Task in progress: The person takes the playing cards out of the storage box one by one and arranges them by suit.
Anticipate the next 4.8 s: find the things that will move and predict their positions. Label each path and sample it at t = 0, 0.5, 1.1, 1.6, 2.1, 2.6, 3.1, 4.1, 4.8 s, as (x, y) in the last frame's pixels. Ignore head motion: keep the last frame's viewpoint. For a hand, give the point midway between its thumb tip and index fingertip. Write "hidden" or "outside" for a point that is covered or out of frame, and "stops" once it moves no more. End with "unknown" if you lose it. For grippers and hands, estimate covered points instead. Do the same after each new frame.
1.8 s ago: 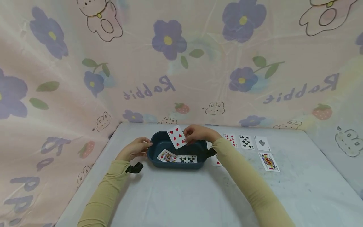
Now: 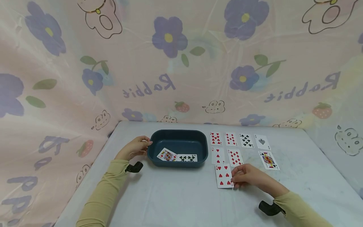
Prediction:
right hand: (234, 180) (231, 184) (233, 176) (213, 148) (188, 142) (185, 150) (184, 151) (182, 150) (182, 157)

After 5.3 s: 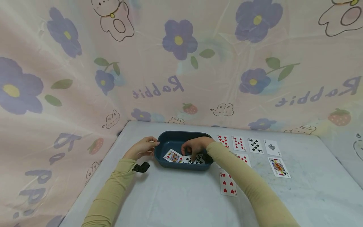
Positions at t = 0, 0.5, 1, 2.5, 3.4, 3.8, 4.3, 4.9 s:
ten of clubs card: (195, 159) (191, 156) (192, 156) (247, 157) (263, 165) stops
right hand: (189, 160) (188, 154) (188, 155) (252, 149) (272, 159) (271, 160) (271, 160) (264, 145)

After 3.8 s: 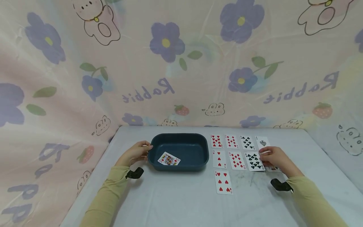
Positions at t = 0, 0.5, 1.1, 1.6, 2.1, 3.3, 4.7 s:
queen of diamonds card: (169, 160) (169, 160) (169, 160) (169, 160) (169, 160) (168, 160) (179, 148)
right hand: (263, 156) (264, 156) (255, 142) (208, 132) (181, 146) (169, 157) (183, 139)

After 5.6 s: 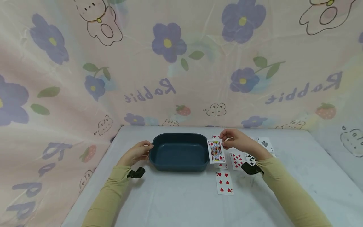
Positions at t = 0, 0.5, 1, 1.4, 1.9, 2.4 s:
queen of diamonds card: (216, 151) (242, 171) (247, 184) stops
right hand: (223, 142) (249, 163) (253, 177) stops

